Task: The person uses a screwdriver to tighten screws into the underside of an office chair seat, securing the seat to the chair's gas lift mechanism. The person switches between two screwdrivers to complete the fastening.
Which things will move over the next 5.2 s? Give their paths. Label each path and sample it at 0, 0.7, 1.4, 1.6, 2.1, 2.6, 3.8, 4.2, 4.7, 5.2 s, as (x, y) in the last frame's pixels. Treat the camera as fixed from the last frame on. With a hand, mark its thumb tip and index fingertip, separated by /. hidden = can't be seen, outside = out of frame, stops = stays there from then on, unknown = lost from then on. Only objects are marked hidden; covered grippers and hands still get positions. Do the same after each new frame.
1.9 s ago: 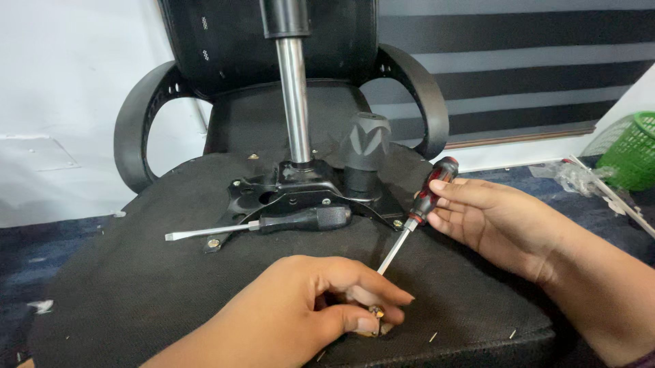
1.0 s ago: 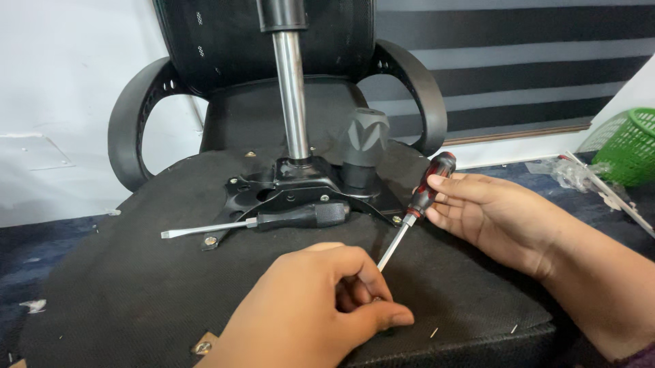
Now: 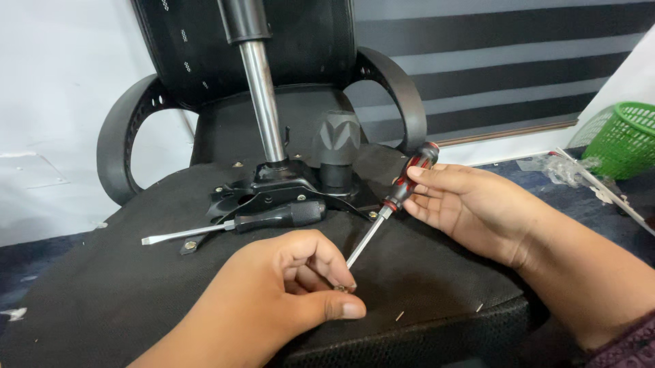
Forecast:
red and black screwdriver: (392, 202) (392, 202) (394, 173) (382, 179) (383, 182) (378, 185) (393, 180) (402, 169) (409, 166) (407, 175)
metal screw: (343, 291) (339, 293) hidden hidden hidden hidden hidden (336, 280) (351, 306) (348, 305)
left hand: (362, 306)/(352, 288) (352, 318)/(332, 303) (273, 216)/(283, 212) (279, 215)/(288, 213) (276, 214)/(288, 210) (284, 218)/(292, 216) (329, 253)/(326, 252) (345, 264)/(334, 256) (354, 301)/(343, 295) (349, 312)/(352, 299)
right hand: (417, 168)/(407, 173) (410, 170)/(401, 174) (422, 153)/(416, 163) (416, 158)/(417, 166) (414, 158)/(412, 164) (413, 161)/(416, 161) (419, 148)/(425, 120) (436, 134)/(447, 102) (441, 136)/(451, 132) (443, 128)/(456, 70)

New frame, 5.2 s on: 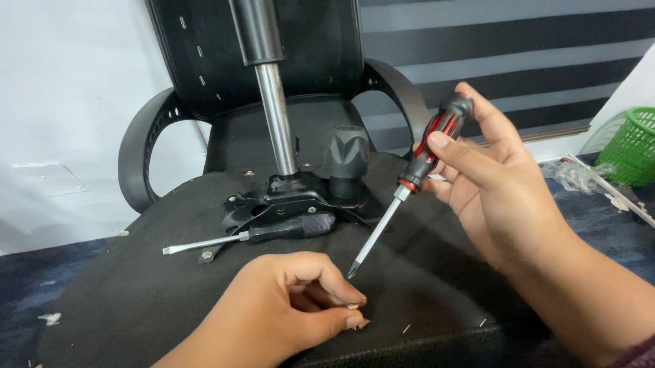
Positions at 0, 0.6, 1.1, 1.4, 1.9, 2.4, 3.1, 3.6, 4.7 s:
red and black screwdriver: (409, 184) (415, 169) (398, 173) (396, 177) (402, 172) (409, 168) (362, 162) (392, 181) (378, 195)
metal screw: (353, 311) (351, 309) (353, 308) (357, 305) (364, 302) (360, 305) (356, 305) (353, 305) (355, 312)
left hand: (355, 318)/(357, 306) (345, 303)/(350, 286) (347, 301)/(353, 293) (348, 301)/(354, 295) (354, 304)/(357, 291) (358, 296)/(357, 288) (361, 314)/(357, 303) (346, 301)/(359, 282) (357, 316)/(375, 292)
right hand: (442, 138)/(455, 83) (439, 133)/(477, 27) (419, 145)/(454, 39) (408, 149)/(442, 34) (409, 147)/(449, 30) (409, 150)/(468, 11) (330, 179)/(371, 41) (409, 118)/(425, 49) (377, 100)/(370, 67)

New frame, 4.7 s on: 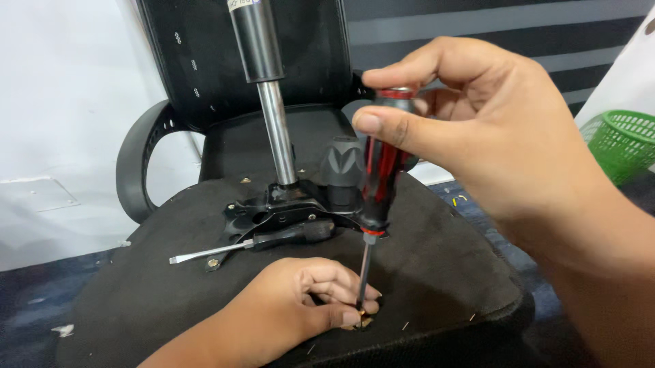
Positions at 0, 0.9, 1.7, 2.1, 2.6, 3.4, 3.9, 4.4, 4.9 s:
red and black screwdriver: (377, 204) (392, 205) (395, 211) (392, 212) (368, 203) (345, 201) (346, 197) (354, 194) (362, 196)
left hand: (359, 322)/(375, 298) (359, 331)/(360, 306) (372, 292)/(363, 272) (376, 277)/(370, 260) (366, 138)/(363, 113) (338, 131)/(322, 129) (349, 111)/(345, 115) (335, 116)/(346, 106) (360, 112)/(351, 108)
right hand: (374, 117)/(366, 85) (426, 112)/(419, 89) (426, 112)/(425, 90) (432, 117)/(429, 93) (413, 111)/(384, 78) (371, 144)/(344, 81) (363, 138)/(344, 75) (381, 125)/(362, 70) (387, 127)/(367, 71)

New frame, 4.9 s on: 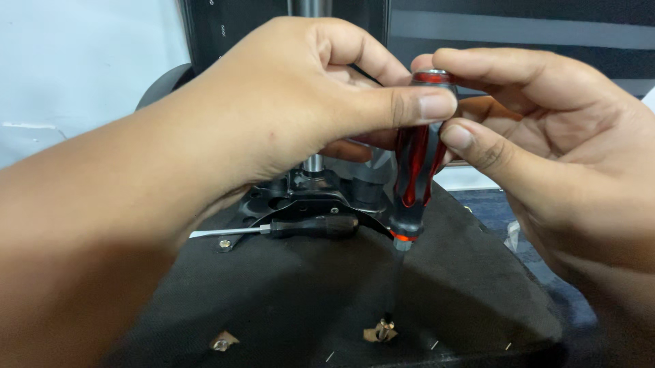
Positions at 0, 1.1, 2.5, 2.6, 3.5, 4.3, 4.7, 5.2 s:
red and black screwdriver: (411, 199) (415, 205) (412, 214) (413, 212) (414, 213) (437, 218) (426, 220) (428, 216)
left hand: (434, 106)/(409, 102) (449, 101)/(435, 111) (465, 123)/(433, 113) (455, 110)/(433, 93) (459, 120)/(421, 63) (379, 254)/(396, 231) (415, 269)/(392, 238) (447, 255)/(418, 210)
right hand: (454, 127)/(441, 63) (456, 139)/(437, 71) (447, 168)/(437, 92) (449, 159)/(430, 95) (432, 173)/(430, 78) (468, 129)/(469, 107) (457, 148)/(485, 73) (465, 146)/(471, 108)

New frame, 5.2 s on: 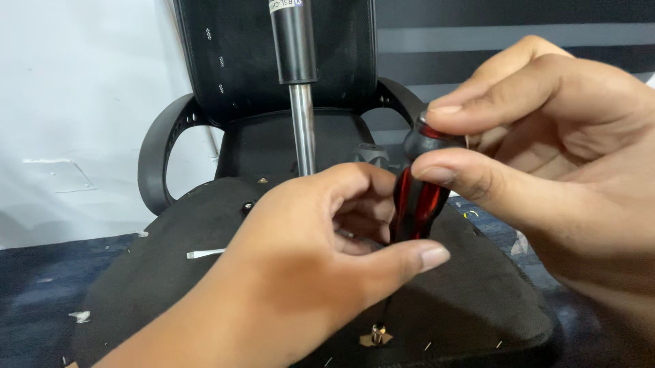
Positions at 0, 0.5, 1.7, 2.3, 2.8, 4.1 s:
red and black screwdriver: (411, 223) (417, 214) (408, 230) (398, 229) (396, 229) (405, 234)
left hand: (431, 259)/(405, 217) (453, 235)/(434, 213) (360, 245)/(381, 230) (362, 204)/(372, 179) (288, 270)/(290, 260) (367, 139)/(377, 121)
right hand: (439, 157)/(442, 122) (435, 159)/(437, 122) (453, 158)/(455, 119) (418, 178)/(425, 127) (423, 165)/(428, 125) (422, 175)/(408, 109)

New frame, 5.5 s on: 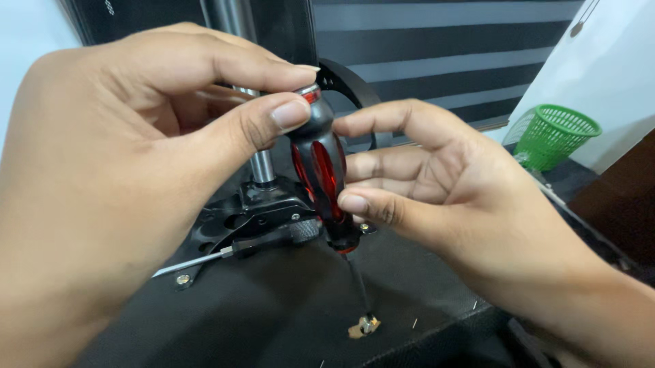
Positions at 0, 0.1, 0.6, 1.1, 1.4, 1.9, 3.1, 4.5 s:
red and black screwdriver: (334, 210) (332, 207) (319, 207) (320, 206) (320, 202) (325, 202) (273, 170) (264, 170)
left hand: (293, 109)/(300, 75) (278, 110)/(295, 72) (258, 99)/(270, 76) (261, 96)/(261, 79) (243, 90)/(259, 67) (270, 138)/(278, 75) (221, 99)/(219, 65) (193, 84)/(204, 62)
right hand: (360, 198)/(340, 133) (362, 193)/(339, 133) (342, 210)/(316, 179) (339, 228)/(318, 181) (340, 225)/(312, 193) (345, 232)/(331, 212) (368, 279)/(345, 238) (386, 339)/(389, 336)

